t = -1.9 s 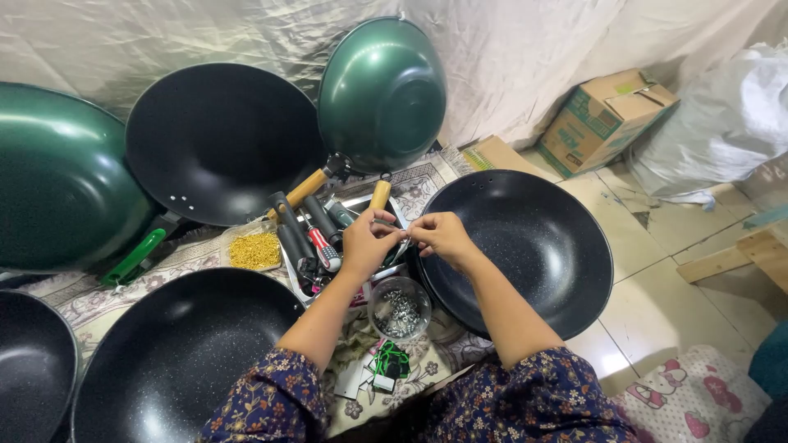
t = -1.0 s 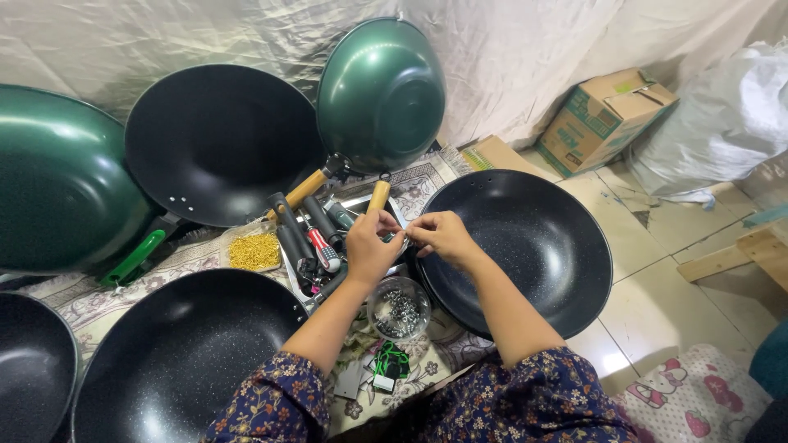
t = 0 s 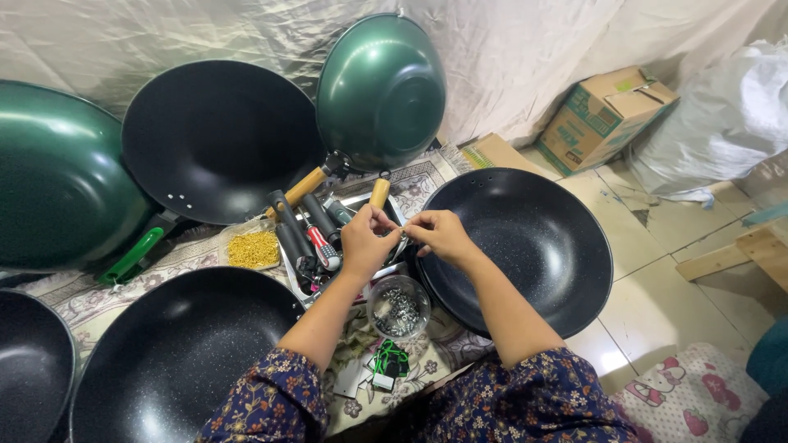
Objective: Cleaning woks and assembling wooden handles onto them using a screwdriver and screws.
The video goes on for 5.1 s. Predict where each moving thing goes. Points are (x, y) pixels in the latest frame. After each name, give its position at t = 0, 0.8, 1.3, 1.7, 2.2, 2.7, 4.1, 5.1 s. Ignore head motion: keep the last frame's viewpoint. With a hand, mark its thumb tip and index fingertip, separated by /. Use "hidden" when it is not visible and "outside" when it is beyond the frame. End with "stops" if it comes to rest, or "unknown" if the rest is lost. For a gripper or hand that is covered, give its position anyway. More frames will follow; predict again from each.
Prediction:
left hand: (401, 233)/(387, 225) (400, 233)/(384, 229) (396, 235)/(383, 228) (394, 232)/(381, 229) (399, 232)/(383, 230) (401, 231)/(404, 223) (398, 230)/(392, 216) (399, 233)/(392, 226)

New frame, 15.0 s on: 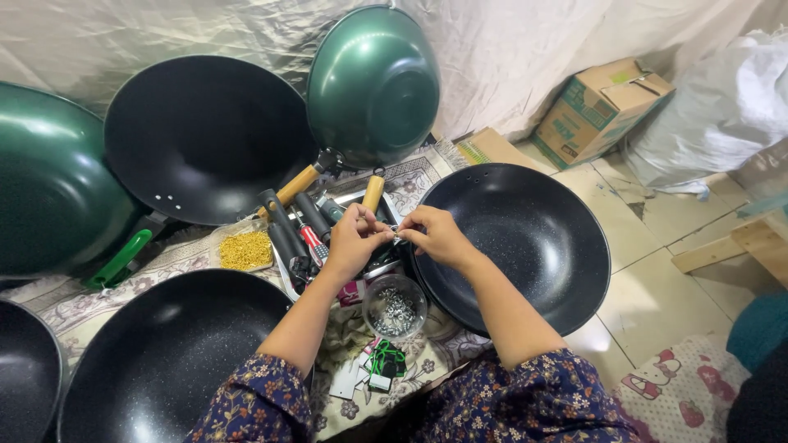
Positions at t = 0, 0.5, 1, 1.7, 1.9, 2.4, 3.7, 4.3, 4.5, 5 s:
crumpled off-white cloth: (345, 332) (345, 332) (345, 332) (345, 332) (345, 332) (345, 332) (345, 332) (345, 332) (345, 332) (349, 351)
left hand: (392, 237)/(376, 222) (393, 239)/(378, 224) (394, 238)/(383, 228) (393, 236)/(383, 229) (392, 237)/(384, 231) (394, 236)/(375, 225) (383, 231)/(380, 214) (334, 276)/(331, 268) (331, 315)/(328, 311) (331, 329)/(329, 320)
right hand: (400, 234)/(399, 233) (403, 231)/(404, 231) (401, 232)/(402, 231) (399, 231)/(400, 229) (398, 229)/(400, 229) (397, 227)/(399, 228) (399, 230)/(400, 226) (357, 258)/(366, 255) (346, 310)/(344, 301) (339, 310)/(341, 310)

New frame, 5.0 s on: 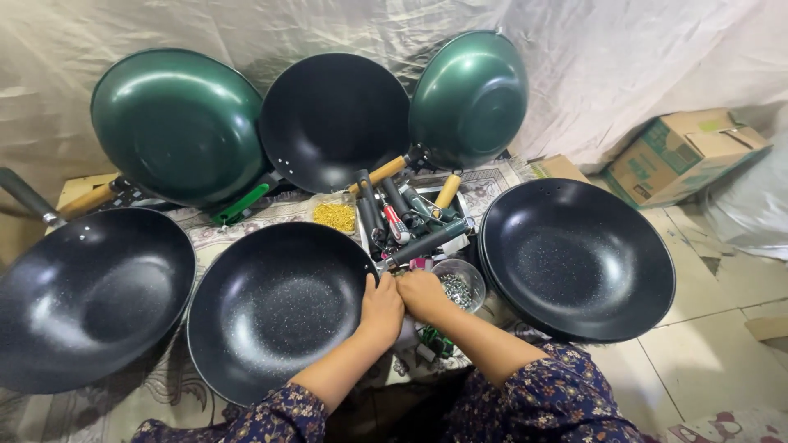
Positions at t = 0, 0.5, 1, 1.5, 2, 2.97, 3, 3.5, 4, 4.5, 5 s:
crumpled off-white cloth: (408, 322) (406, 294) (367, 268) (351, 264) (333, 259) (412, 217) (421, 210) (414, 227) (391, 253) (436, 216) (373, 263)
left hand: (396, 299)/(395, 293) (401, 296)/(398, 275) (375, 291)/(357, 249) (344, 272)/(344, 251) (317, 259)/(316, 241) (399, 328)/(372, 275) (403, 332)/(374, 278) (385, 330)/(375, 295) stops
right hand: (402, 288)/(404, 288) (406, 287)/(408, 280) (381, 270)/(388, 256) (359, 259)/(356, 252) (355, 266)/(343, 263) (414, 224)/(406, 194) (423, 218)/(416, 189) (423, 238)/(416, 212) (397, 260)/(385, 242) (443, 222)/(441, 203) (386, 277)/(367, 262)

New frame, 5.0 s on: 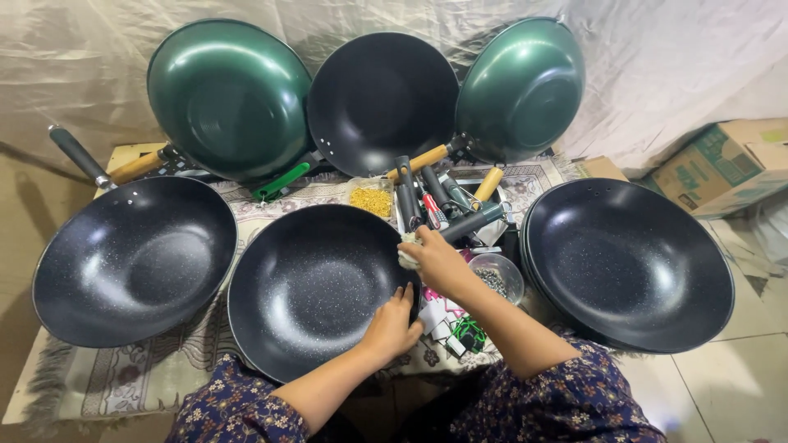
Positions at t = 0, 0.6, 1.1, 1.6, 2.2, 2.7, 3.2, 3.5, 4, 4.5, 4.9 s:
crumpled off-white cloth: (409, 252) (477, 210) (403, 256) (354, 331) (290, 270) (351, 273) (315, 330) (338, 326) (363, 235) (303, 218) (266, 228)
left hand: (416, 320)/(409, 285) (418, 320)/(410, 285) (386, 285)/(379, 259) (286, 255)/(262, 226) (269, 243)/(265, 226) (256, 238)/(261, 231) (257, 245)/(262, 235) (255, 245)/(260, 234) stops
right hand: (420, 268)/(402, 250) (487, 221)/(485, 202) (410, 274)/(398, 252) (366, 339)/(354, 328) (298, 287)/(283, 265) (361, 269)/(349, 269) (326, 328)/(307, 323) (345, 319)/(331, 320) (380, 235)/(370, 225) (318, 212)/(297, 205) (284, 227)/(263, 221)

